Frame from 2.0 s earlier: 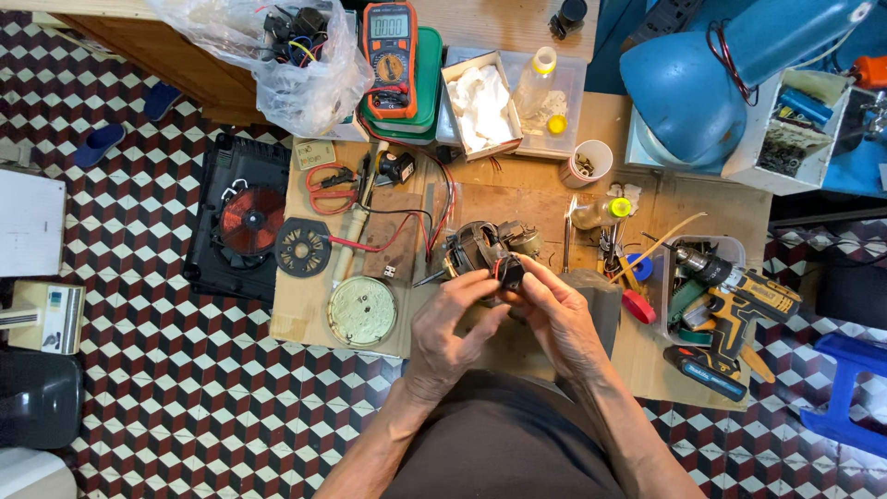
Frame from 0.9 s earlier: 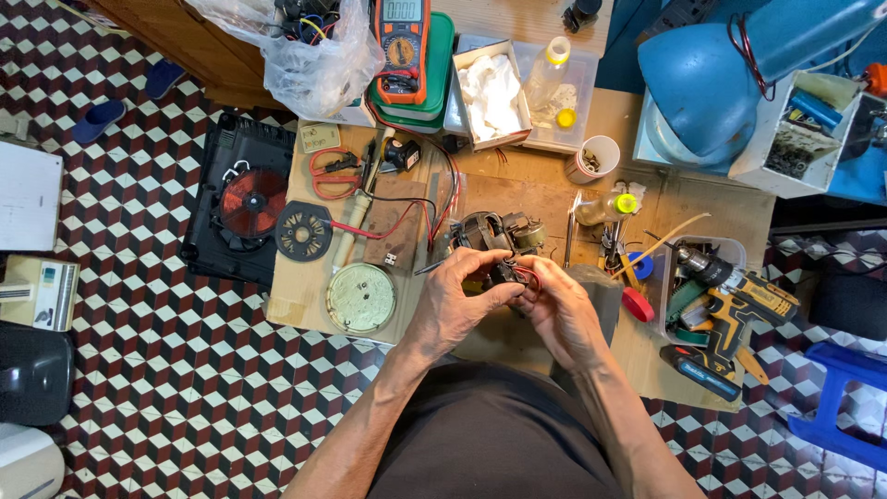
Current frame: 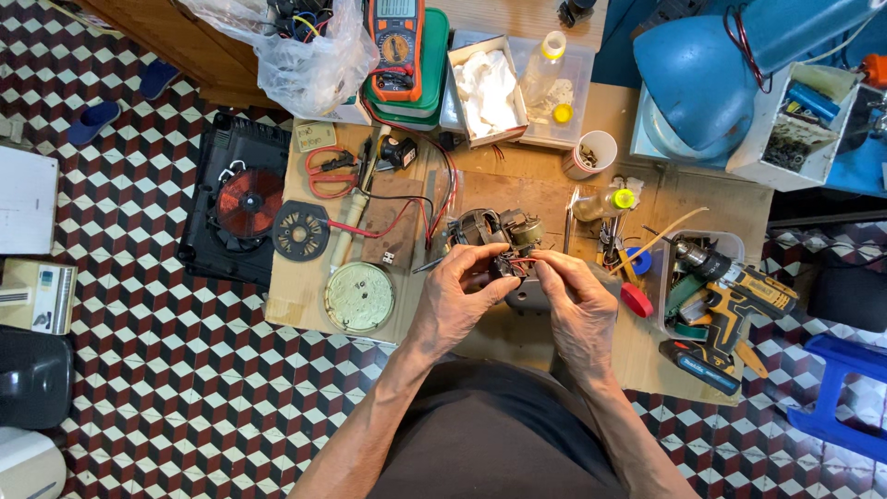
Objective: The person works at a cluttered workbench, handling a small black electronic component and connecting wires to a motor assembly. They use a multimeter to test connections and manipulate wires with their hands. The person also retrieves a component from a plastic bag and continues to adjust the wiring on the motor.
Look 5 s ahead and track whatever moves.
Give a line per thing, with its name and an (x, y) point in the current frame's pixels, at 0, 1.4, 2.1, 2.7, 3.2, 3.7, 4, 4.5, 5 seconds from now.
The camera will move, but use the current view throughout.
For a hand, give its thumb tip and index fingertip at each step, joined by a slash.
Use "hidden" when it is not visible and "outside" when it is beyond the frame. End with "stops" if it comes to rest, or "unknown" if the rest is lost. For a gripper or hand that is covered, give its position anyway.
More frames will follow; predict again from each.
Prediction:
small black switch component with red wires: (504, 265) (523, 260) (520, 255) (518, 251) (520, 252) (526, 253) (547, 252) (565, 243) (560, 219)
left hand: (514, 284)/(509, 249) (533, 278)/(523, 242) (528, 272)/(517, 240) (522, 269)/(511, 237) (524, 270)/(514, 239) (543, 267)/(529, 234) (552, 254)/(545, 225) (552, 218)/(566, 231) (551, 192)/(568, 209)
right hand: (541, 269)/(537, 254) (575, 267)/(577, 263) (583, 272)/(583, 266) (585, 271)/(584, 268) (585, 271)/(584, 267) (593, 272)/(584, 261) (596, 265)/(586, 255) (618, 240)/(609, 237) (646, 212)/(624, 189)

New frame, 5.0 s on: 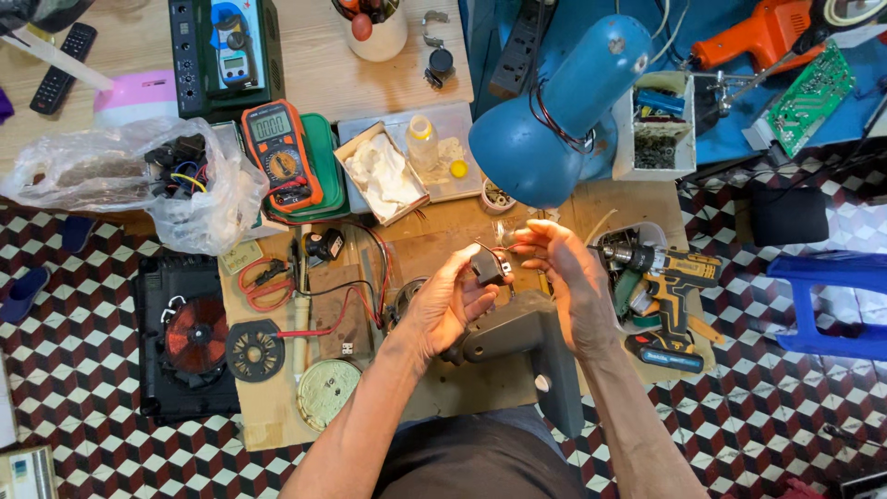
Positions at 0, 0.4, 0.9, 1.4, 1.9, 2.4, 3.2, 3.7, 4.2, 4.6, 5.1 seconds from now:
small black switch component with red wires: (486, 266) (489, 257) (496, 252) (492, 244) (497, 244) (499, 247) (503, 245) (499, 240) (497, 247) (498, 247) (504, 250)
left hand: (469, 246)/(492, 254) (475, 238)/(475, 255) (478, 235)/(500, 245) (471, 231)/(498, 227) (475, 237)/(494, 216) (478, 244)/(488, 224) (492, 251)/(499, 219) (500, 259)/(491, 213) (502, 266)/(496, 223) (503, 266)/(499, 232) (499, 262)/(502, 234)
right hand: (551, 248)/(530, 228) (517, 245)/(510, 231) (524, 232)/(514, 228) (518, 257)/(514, 247) (520, 260)/(518, 246) (521, 259)/(520, 249) (529, 251)/(518, 238) (521, 256)/(514, 248) (517, 261)/(511, 256) (526, 254)/(517, 246) (528, 249)/(517, 240)

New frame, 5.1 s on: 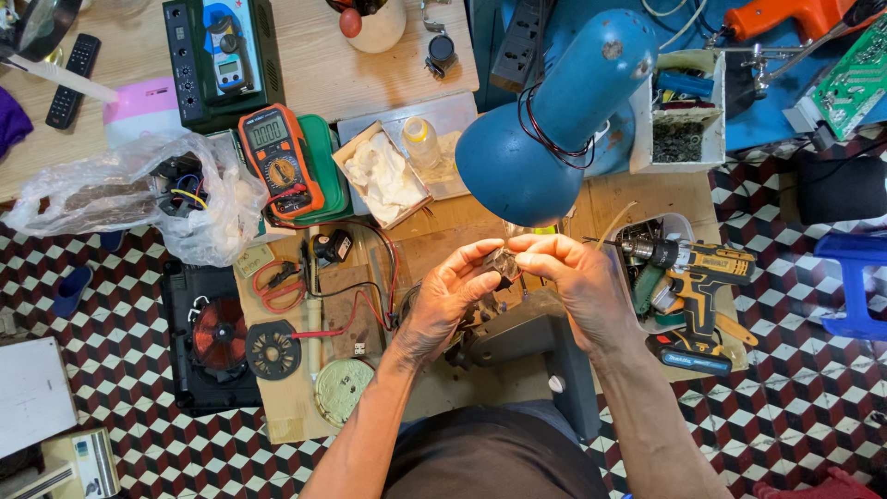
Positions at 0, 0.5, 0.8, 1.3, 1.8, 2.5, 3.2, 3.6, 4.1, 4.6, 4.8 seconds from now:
left hand: (494, 278)/(500, 245) (497, 275)/(488, 239) (500, 278)/(486, 242) (496, 277)/(487, 244) (488, 262)/(496, 239) (482, 254)/(489, 248) (481, 255)/(488, 254) stops
right hand: (527, 262)/(516, 251) (552, 260)/(551, 249) (522, 264)/(519, 253) (515, 269)/(508, 252) (507, 274)/(502, 253) (517, 272)/(510, 260) (524, 261)/(516, 256) (525, 262)/(516, 258) stops

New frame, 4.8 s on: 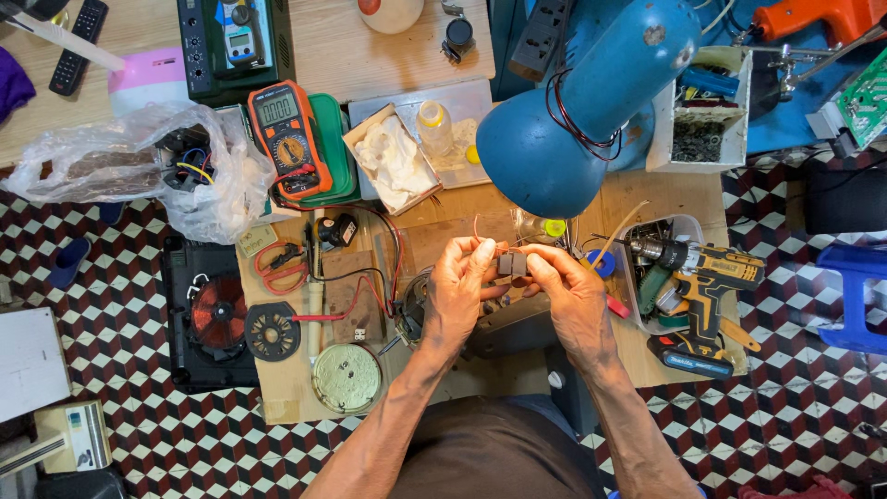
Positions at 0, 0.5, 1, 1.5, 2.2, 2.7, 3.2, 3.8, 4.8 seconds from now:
small black switch component with red wires: (511, 263) (511, 264) (518, 257) (520, 257) (518, 269) (514, 273) (504, 263) (550, 294) (754, 355)
left hand: (486, 245)/(491, 245) (489, 249)/(495, 247) (506, 268)/(502, 263) (510, 271)/(504, 269) (505, 265)/(503, 262) (493, 257)/(497, 257) (506, 270)/(500, 248) (536, 286)/(539, 270) (748, 354)/(736, 331)
right hand: (533, 261)/(518, 251) (530, 265)/(521, 249) (540, 266)/(530, 253) (541, 265)/(534, 255) (537, 264)/(529, 260) (524, 278)/(526, 257) (524, 286)/(529, 263) (587, 355)/(596, 334) (864, 403)/(839, 384)

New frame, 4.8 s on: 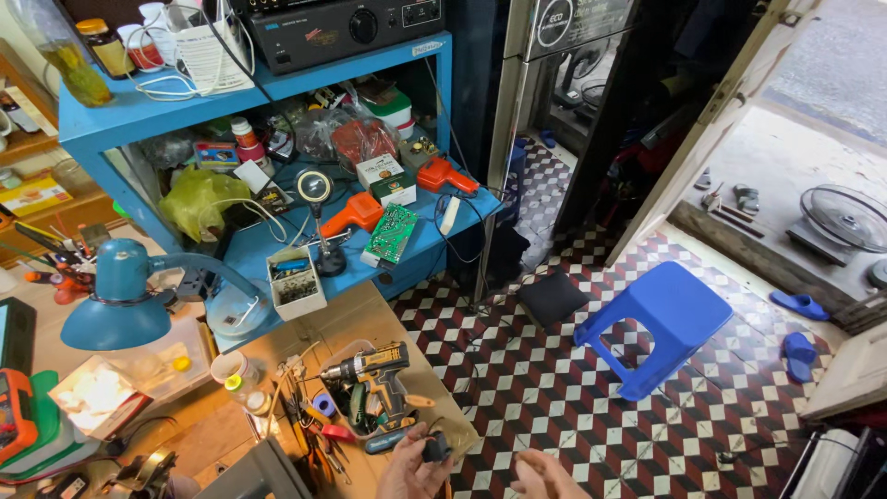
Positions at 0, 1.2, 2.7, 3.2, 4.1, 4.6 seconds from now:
small black switch component with red wires: (435, 446) (465, 292) (464, 240) (467, 245) (472, 253) (469, 258)
black power cord: (468, 256) (468, 256) (490, 262) (490, 238) (494, 236) (492, 246)
left hand: (417, 444)/(420, 431) (452, 271)/(460, 280) (460, 226)/(460, 230) (480, 205)/(479, 207) (463, 239)/(468, 242) (463, 243)/(464, 246)
right hand: (531, 460)/(529, 454) (474, 186)/(477, 180) (507, 247)/(503, 252) (513, 209)/(508, 223) (525, 189)/(517, 189) (538, 197)/(529, 197)

